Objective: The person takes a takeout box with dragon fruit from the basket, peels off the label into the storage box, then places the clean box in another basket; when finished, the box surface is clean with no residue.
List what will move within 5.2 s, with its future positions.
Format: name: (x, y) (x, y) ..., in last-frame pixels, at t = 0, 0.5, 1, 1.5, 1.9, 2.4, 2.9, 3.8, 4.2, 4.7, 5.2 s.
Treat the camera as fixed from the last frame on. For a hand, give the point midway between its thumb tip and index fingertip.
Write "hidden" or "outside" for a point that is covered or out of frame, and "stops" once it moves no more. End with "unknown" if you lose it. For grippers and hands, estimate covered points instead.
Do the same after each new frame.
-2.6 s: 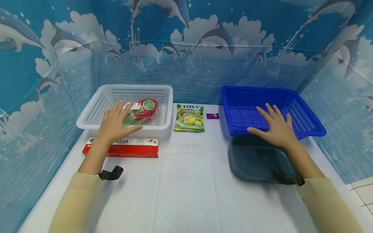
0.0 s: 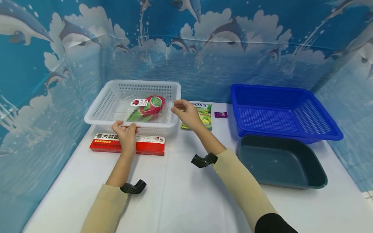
clear takeout box with dragon fruit: (145, 109) (145, 109) (145, 109) (141, 109) (141, 108) (141, 108) (140, 106) (145, 99) (151, 97) (163, 96) (177, 97)
white dragon fruit label: (139, 102) (139, 102) (139, 102) (135, 100) (135, 99) (136, 99) (135, 97) (141, 89) (148, 88) (161, 86) (176, 87)
right hand: (179, 105) (167, 101) (166, 103) (167, 102) (163, 98) (162, 99) (164, 97) (173, 90) (181, 88) (197, 89) (213, 90)

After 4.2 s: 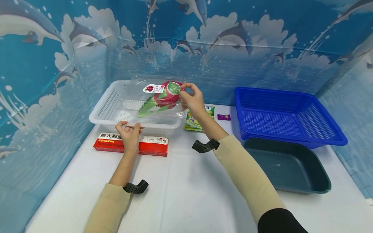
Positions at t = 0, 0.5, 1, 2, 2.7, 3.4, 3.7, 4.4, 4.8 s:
clear takeout box with dragon fruit: (157, 98) (168, 97) (182, 98) (207, 112) (212, 126) (209, 147) (208, 155) (201, 163) (198, 164)
white dragon fruit label: (153, 89) (167, 87) (181, 89) (208, 102) (212, 117) (209, 139) (207, 147) (199, 157) (197, 158)
right hand: (186, 90) (201, 91) (217, 93) (245, 109) (252, 122) (249, 144) (246, 152) (237, 160) (233, 162)

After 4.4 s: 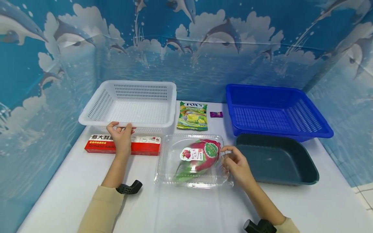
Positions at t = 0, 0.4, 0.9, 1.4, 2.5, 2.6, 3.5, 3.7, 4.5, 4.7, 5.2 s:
left hand: (130, 123) (130, 123) (130, 123) (131, 125) (165, 148) (165, 149) (170, 151) stops
right hand: (229, 156) (225, 158) (226, 157) (226, 159) (205, 154) (205, 154) (204, 152) (204, 152) (204, 152) (205, 151) (210, 147)

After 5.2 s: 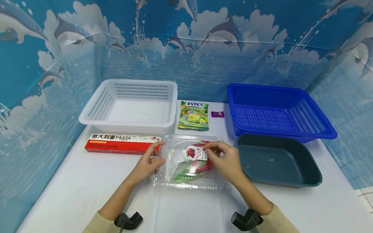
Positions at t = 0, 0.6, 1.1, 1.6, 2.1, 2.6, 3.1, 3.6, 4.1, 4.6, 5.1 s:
white dragon fruit label: (196, 153) (207, 153) (218, 150) (229, 151) (241, 152) (253, 154) (250, 162) (249, 165) stops
left hand: (171, 152) (171, 152) (171, 152) (171, 151) (171, 151) (171, 151) (171, 152) (172, 152) (171, 153) (173, 158) (171, 160)
right hand: (211, 148) (223, 148) (235, 147) (246, 147) (260, 148) (270, 150) (262, 157) (264, 156) (272, 151) (281, 141) (286, 137)

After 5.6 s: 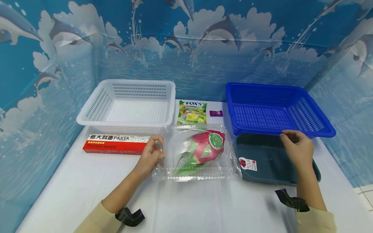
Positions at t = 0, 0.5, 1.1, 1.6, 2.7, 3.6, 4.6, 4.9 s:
clear takeout box with dragon fruit: (197, 153) (203, 141) (211, 129) (221, 119) (250, 96) (264, 99) (263, 110) (264, 111)
left hand: (169, 149) (174, 136) (181, 125) (192, 112) (223, 86) (249, 87) (259, 98) (258, 100)

